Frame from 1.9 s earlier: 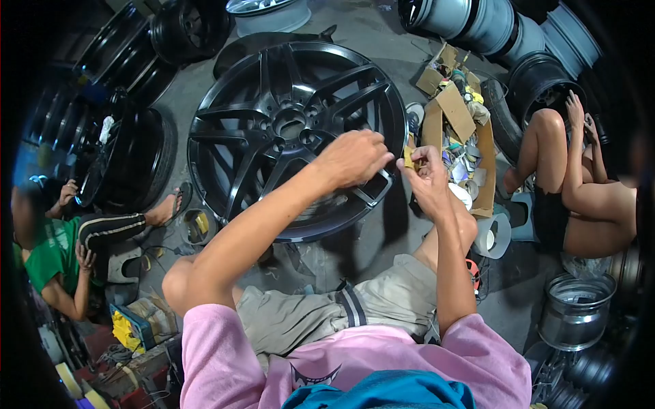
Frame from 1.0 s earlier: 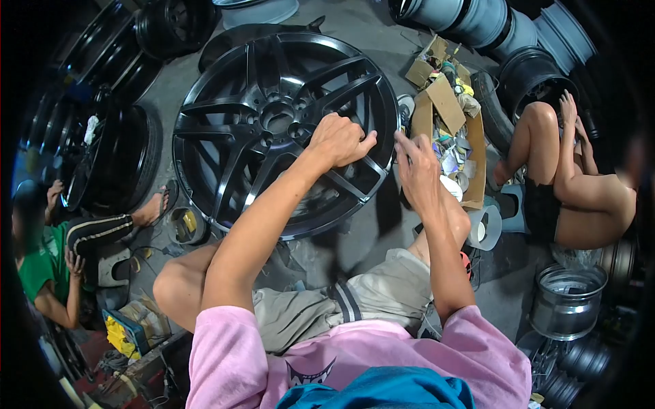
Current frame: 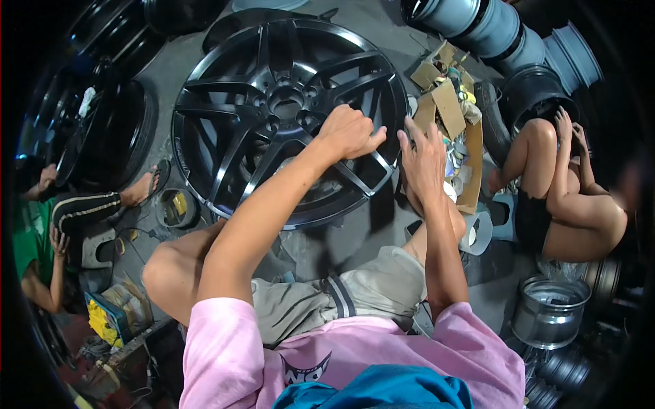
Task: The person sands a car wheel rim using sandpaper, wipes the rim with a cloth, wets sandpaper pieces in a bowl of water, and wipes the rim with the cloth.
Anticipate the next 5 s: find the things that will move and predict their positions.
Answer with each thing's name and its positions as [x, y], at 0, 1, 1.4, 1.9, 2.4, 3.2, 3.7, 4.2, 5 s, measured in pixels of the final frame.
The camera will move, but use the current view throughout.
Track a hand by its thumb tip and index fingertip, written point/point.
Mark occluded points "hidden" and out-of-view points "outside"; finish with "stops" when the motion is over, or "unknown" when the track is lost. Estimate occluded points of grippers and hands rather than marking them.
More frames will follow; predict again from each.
right hand: [405, 134]/[410, 120] [410, 128]/[409, 115] [410, 107]/[408, 98] [422, 126]/[421, 125] [410, 114]/[415, 123] [409, 102]/[415, 112] [409, 108]/[413, 119] [407, 111]/[413, 122] [411, 115]/[415, 121]

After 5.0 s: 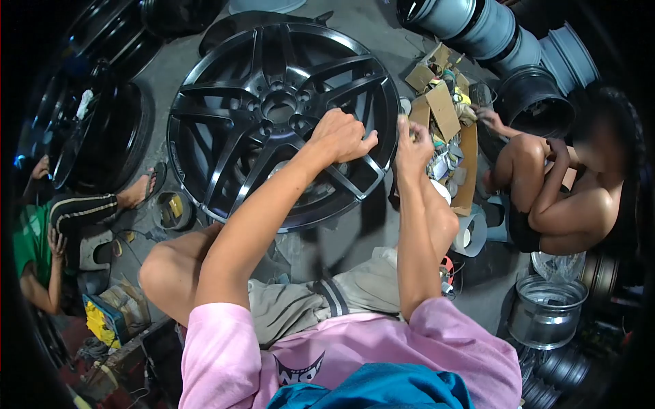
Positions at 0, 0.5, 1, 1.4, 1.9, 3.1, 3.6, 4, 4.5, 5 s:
small yellow and black sandpaper piece: [412, 133] [417, 141] [416, 123] [417, 124] [414, 135] [389, 189] [378, 194] [369, 203] [359, 207] [351, 213]
left hand: [374, 135]/[349, 141] [375, 136]/[348, 141] [374, 135]/[350, 141] [374, 135]/[350, 142] [374, 135]/[350, 141] [391, 153]/[407, 133] [395, 116]/[403, 96] [390, 164]/[399, 142] [348, 226]/[352, 198] [286, 236]/[284, 216]
right hand: [403, 118]/[407, 124] [404, 126]/[407, 134] [405, 114]/[408, 122] [403, 113]/[409, 120] [402, 119]/[405, 129] [387, 178]/[388, 186] [374, 185]/[382, 191] [365, 193]/[373, 198] [348, 204]/[354, 202] [345, 209]/[343, 204]

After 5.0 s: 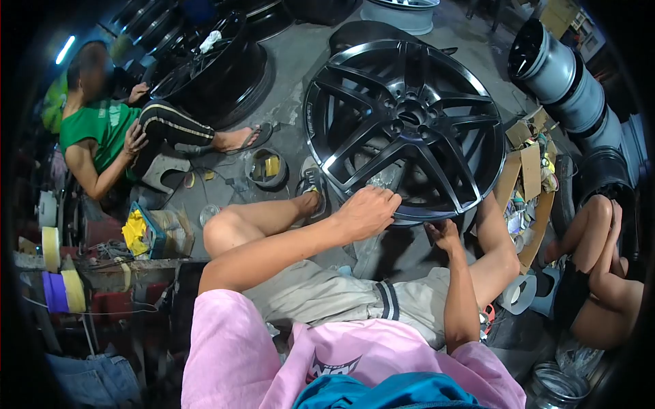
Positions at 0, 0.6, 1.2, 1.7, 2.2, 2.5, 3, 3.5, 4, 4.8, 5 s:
small yellow and black sandpaper piece: [433, 232] [441, 227] [450, 221] [541, 229] [521, 149] [514, 163] [516, 164] [513, 179] [515, 169] [516, 153] [517, 149]
left hand: [386, 222]/[392, 203] [431, 252]/[430, 243] outside [379, 396]/[412, 389] [324, 55]/[330, 60] [332, 140]/[323, 138] [335, 136]/[330, 130] [371, 86]/[357, 91] [362, 87]/[346, 93] [366, 102]/[347, 117] [368, 105]/[349, 115]
right hand: [430, 226]/[429, 222] [431, 229]/[430, 227] [447, 228]/[449, 217] [534, 225]/[538, 221] [518, 156]/[525, 149] [510, 162]/[516, 158] [511, 161]/[515, 154] [505, 170]/[504, 171] [488, 172]/[490, 191] [493, 141]/[505, 158] [508, 145]/[514, 145]

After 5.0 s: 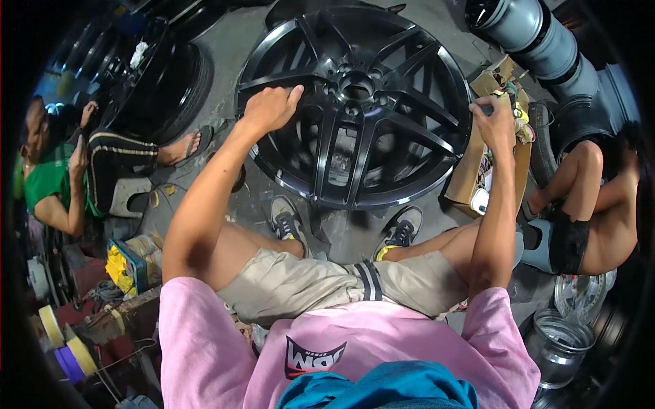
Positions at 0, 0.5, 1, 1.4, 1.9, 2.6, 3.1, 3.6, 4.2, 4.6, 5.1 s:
small yellow and black sandpaper piece: [484, 108] [479, 132] [376, 148] [354, 189] [357, 167] [364, 113] [349, 117] [331, 196] [334, 200] [336, 202] [339, 205]
left hand: [301, 88]/[284, 103] [283, 114]/[267, 106] [291, 110]/[276, 97] [305, 117]/[280, 99] [306, 116]/[279, 101] [306, 117]/[279, 104] [306, 120]/[282, 99] [306, 121]/[282, 102] [307, 118]/[285, 92] [306, 118]/[283, 96] [306, 118]/[283, 99]
right hand: [473, 105]/[481, 103] [469, 131]/[481, 126] [373, 162]/[368, 151] [362, 213]/[347, 200] [364, 194]/[353, 176] [369, 125]/[365, 114] [352, 126]/[354, 118] [340, 200]/[339, 195] [318, 208]/[334, 187] [326, 212]/[330, 184] [338, 226]/[335, 199]

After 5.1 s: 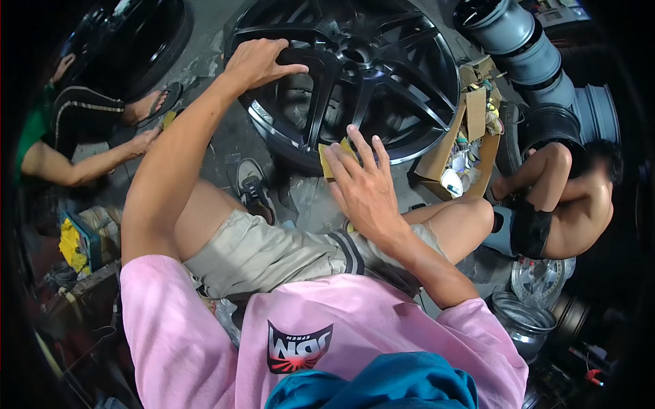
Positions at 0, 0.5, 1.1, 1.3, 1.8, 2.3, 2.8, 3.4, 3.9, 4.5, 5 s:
small yellow and black sandpaper piece: [336, 157] [356, 157] [336, 148] [330, 145] [314, 138] [322, 84] [327, 53] [345, 74] [346, 72] [449, 105] [450, 116]
left hand: [304, 70]/[281, 49] [304, 71]/[280, 50] [306, 70]/[279, 53] [306, 69]/[280, 52] [287, 55]/[274, 45] [256, 42]/[245, 44] [262, 31]/[250, 35] [262, 37]/[252, 40] [294, 45]/[282, 44] [290, 65]/[279, 63] [309, 57]/[295, 56]
right hand: [332, 180]/[333, 151] [362, 178]/[350, 154] [328, 84]/[333, 92] [320, 120]/[325, 117] [319, 162]/[320, 140] [328, 112]/[320, 88] [327, 65]/[325, 57] [355, 81]/[351, 75] [340, 86]/[343, 73] [449, 127]/[446, 112] [450, 128]/[452, 116]

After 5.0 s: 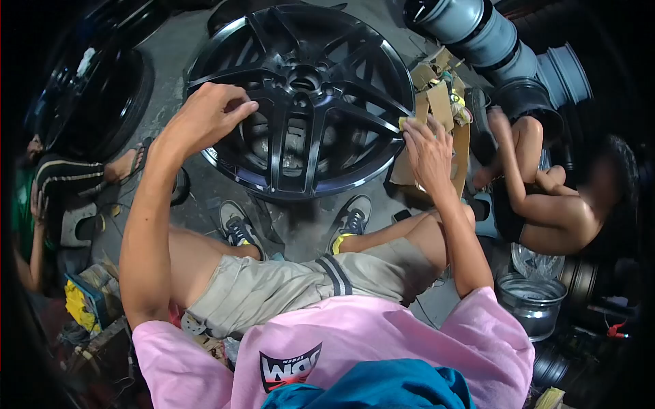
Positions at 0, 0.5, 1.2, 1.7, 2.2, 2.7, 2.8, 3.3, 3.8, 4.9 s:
small yellow and black sandpaper piece: [405, 124] [400, 124] [402, 120] [432, 129] [408, 127] [423, 130] [439, 118] [423, 112] [309, 208] [304, 231]
left hand: [252, 105]/[241, 105] [236, 111]/[225, 112] [225, 102]/[214, 105] [218, 98]/[208, 103] [232, 90]/[221, 92] [210, 85]/[201, 90] [202, 84]/[195, 91] [147, 109]/[146, 119] [126, 136]/[130, 142] [165, 286]/[163, 290]
right hand: [408, 136]/[408, 123] [405, 134]/[401, 120] [410, 130]/[402, 124] [437, 129]/[435, 123] [410, 139]/[405, 128] [431, 127]/[427, 128] [445, 120]/[441, 120] [430, 106]/[430, 108] [302, 216]/[314, 208] [307, 238]/[310, 228]

